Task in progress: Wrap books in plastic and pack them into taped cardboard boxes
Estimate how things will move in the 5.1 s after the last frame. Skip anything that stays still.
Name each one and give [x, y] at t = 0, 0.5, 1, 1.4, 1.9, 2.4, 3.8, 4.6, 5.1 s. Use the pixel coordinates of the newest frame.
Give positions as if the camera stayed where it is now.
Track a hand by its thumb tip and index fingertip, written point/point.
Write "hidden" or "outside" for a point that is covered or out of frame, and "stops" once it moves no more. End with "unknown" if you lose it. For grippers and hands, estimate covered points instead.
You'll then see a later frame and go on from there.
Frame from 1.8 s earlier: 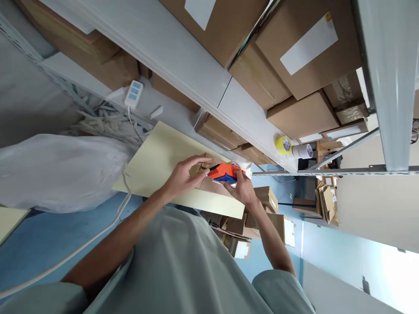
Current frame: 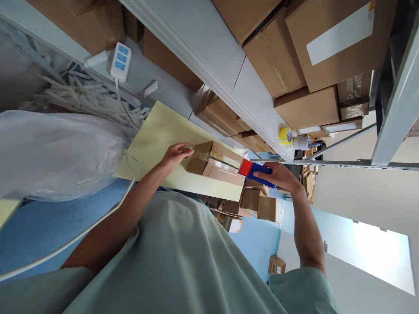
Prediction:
red and blue tape dispenser: [255, 172] [239, 156] [235, 154] [236, 160] [239, 159] [243, 164] [240, 170] [266, 182] [251, 180]
left hand: [194, 152]/[189, 144] [204, 152]/[198, 149] [203, 154]/[197, 147] [210, 159]/[208, 156] [211, 161]/[214, 150] [213, 161]/[216, 152] [217, 157]/[211, 157] [212, 157]/[206, 155] [212, 157]/[207, 155]
right hand: [253, 173]/[263, 177] [236, 155]/[251, 160] [233, 153]/[245, 158] [235, 160]/[248, 163] [237, 158]/[249, 163] [241, 164]/[252, 166] [241, 170]/[242, 171] [266, 182]/[267, 186] [251, 179]/[253, 180]

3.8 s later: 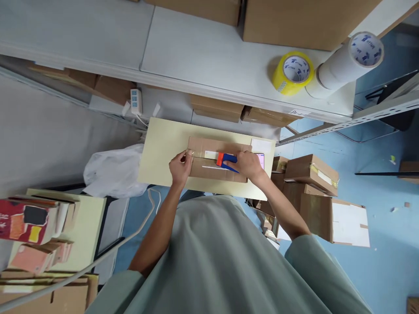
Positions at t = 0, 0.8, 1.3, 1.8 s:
red and blue tape dispenser: [227, 161] [283, 173] [263, 171] [251, 169]
right hand: [225, 161]/[237, 161] [279, 173]/[290, 179] [260, 170]/[271, 170] [252, 172]/[257, 172]

